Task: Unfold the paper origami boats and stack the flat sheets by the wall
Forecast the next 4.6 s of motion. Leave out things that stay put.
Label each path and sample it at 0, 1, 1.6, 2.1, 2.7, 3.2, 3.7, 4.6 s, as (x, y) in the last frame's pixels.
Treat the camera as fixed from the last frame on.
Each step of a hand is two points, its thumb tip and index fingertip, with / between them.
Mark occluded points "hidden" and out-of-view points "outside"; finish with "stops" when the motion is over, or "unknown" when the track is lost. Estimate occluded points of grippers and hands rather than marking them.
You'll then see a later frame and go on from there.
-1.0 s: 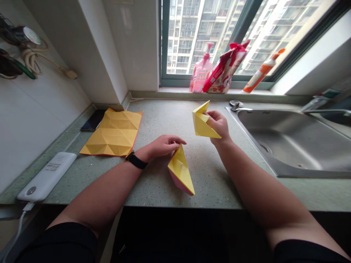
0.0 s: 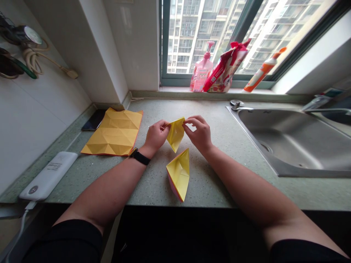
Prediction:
pale yellow origami paper: (176, 134) (182, 128) (179, 124) (176, 128) (175, 120) (180, 116) (181, 117) (187, 120)
left hand: (170, 126)/(171, 129) (170, 123)/(168, 129) (166, 118)/(164, 125) (167, 117)/(165, 123) (152, 111)/(160, 114) (174, 126)/(175, 125) (167, 118)/(176, 119) (165, 125)/(166, 123)
right hand: (184, 125)/(183, 125) (201, 116)/(198, 119) (182, 126)/(182, 123) (184, 126)/(182, 126) (188, 122)/(188, 121) (191, 119)/(193, 118) (193, 119)/(193, 117) (210, 109)/(210, 110)

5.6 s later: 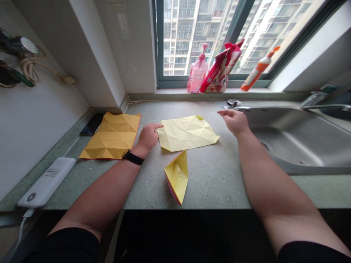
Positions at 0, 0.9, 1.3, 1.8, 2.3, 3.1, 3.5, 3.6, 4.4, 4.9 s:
left hand: (158, 132)/(166, 129) (171, 152)/(165, 129) (170, 152)/(163, 129) (170, 152)/(163, 129) (171, 152)/(164, 129) (170, 152)/(164, 129) (170, 152)/(164, 129) (170, 152)/(164, 129) (171, 149)/(163, 129) (161, 129)/(158, 123)
right hand: (220, 116)/(216, 114) (179, 139)/(177, 131) (184, 128)/(188, 121) (188, 123)/(195, 117) (204, 124)/(209, 119) (179, 126)/(182, 119) (206, 117)/(213, 113) (209, 114)/(216, 110) (201, 123)/(210, 119) (196, 125)/(193, 126)

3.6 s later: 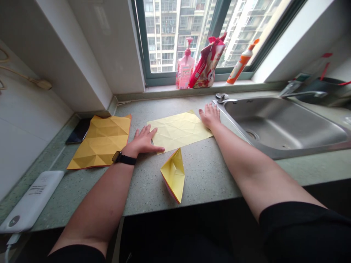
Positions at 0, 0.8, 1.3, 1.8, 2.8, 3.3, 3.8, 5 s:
pale yellow origami paper: (179, 130) (178, 130) (175, 131) (177, 131) (151, 116) hidden hidden (103, 147)
left hand: (165, 151)/(156, 129) (165, 149)/(156, 129) (153, 129)/(150, 123) (154, 128)/(155, 126) (123, 117)/(116, 103) unknown
right hand: (199, 110)/(206, 105) (193, 119)/(201, 114) (188, 122)/(185, 123) (185, 127)/(182, 129) (184, 124)/(180, 124) (184, 125)/(181, 125) stops

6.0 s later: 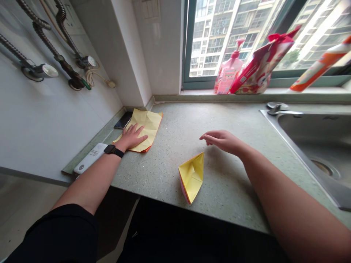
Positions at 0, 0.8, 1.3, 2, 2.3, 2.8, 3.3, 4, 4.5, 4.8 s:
bright yellow origami paper: (192, 176) (193, 175) (199, 175) (199, 170) (197, 170) (196, 169) (199, 160) (197, 134) (189, 133) (186, 135)
nested stack of paper boats, pink outside: (188, 183) (190, 182) (197, 183) (198, 178) (196, 178) (195, 178) (189, 172) (191, 178) stops
left hand: (147, 136)/(143, 127) (195, 160)/(193, 158) (196, 159)/(193, 158) (197, 152)/(193, 153) (196, 150)/(192, 154) (194, 148)/(193, 153) (194, 147)/(193, 154) (187, 134)/(177, 124) (181, 133)/(182, 132) (180, 132)/(181, 132)
right hand: (201, 138)/(199, 143) (198, 164)/(203, 161) (199, 160)/(200, 157) (195, 145)/(192, 146) (196, 145)/(193, 146) (195, 152)/(192, 153) (201, 140)/(202, 141) (213, 131)/(214, 131) (202, 130)/(206, 130) (198, 138)/(201, 139)

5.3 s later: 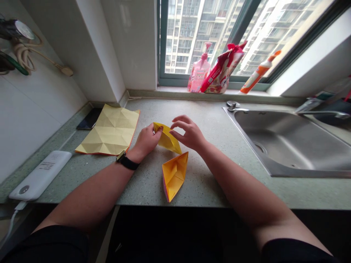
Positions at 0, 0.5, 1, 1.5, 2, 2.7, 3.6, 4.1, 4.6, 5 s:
bright yellow origami paper: (167, 138) (167, 137) (162, 129) (165, 126) (169, 131) (154, 119) (158, 115) (159, 121) (169, 124) (166, 129)
left hand: (162, 128)/(160, 131) (160, 127)/(159, 128) (156, 124)/(159, 122) (155, 123)/(156, 128) (163, 133)/(164, 135) (149, 123)/(148, 124) (152, 125)/(153, 129) (151, 124)/(151, 131) (158, 125)/(156, 132) (154, 123)/(155, 117)
right hand: (170, 132)/(171, 133) (159, 123)/(160, 126) (166, 121)/(167, 123) (176, 114)/(179, 116) (175, 114)/(178, 117) (165, 129)/(165, 129) (173, 114)/(173, 118) (169, 120)/(172, 111) (171, 118)/(169, 119) (173, 122)/(167, 122)

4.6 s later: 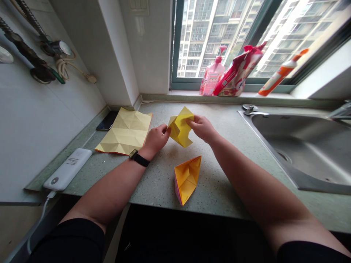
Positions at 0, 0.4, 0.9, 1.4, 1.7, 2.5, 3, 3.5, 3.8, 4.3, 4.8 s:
bright yellow origami paper: (181, 127) (178, 132) (177, 133) (177, 132) (182, 129) (180, 126) (179, 125) (174, 124) (175, 123) (180, 122) (179, 130)
left hand: (170, 128)/(168, 135) (166, 126)/(167, 120) (163, 124)/(168, 119) (165, 125)/(169, 126) (168, 124)/(170, 127) (156, 120)/(159, 118) (178, 128)/(169, 140) (167, 130)/(168, 137) (169, 128)/(168, 135) (163, 124)/(161, 132) unknown
right hand: (183, 122)/(181, 122) (185, 125)/(179, 125) (183, 125)/(177, 125) (183, 125)/(178, 126) (188, 123)/(186, 127) (191, 118)/(189, 120) (189, 117)/(187, 120) (186, 118)/(183, 122) (184, 119)/(180, 122) (187, 117)/(186, 120) (183, 121)/(182, 123)

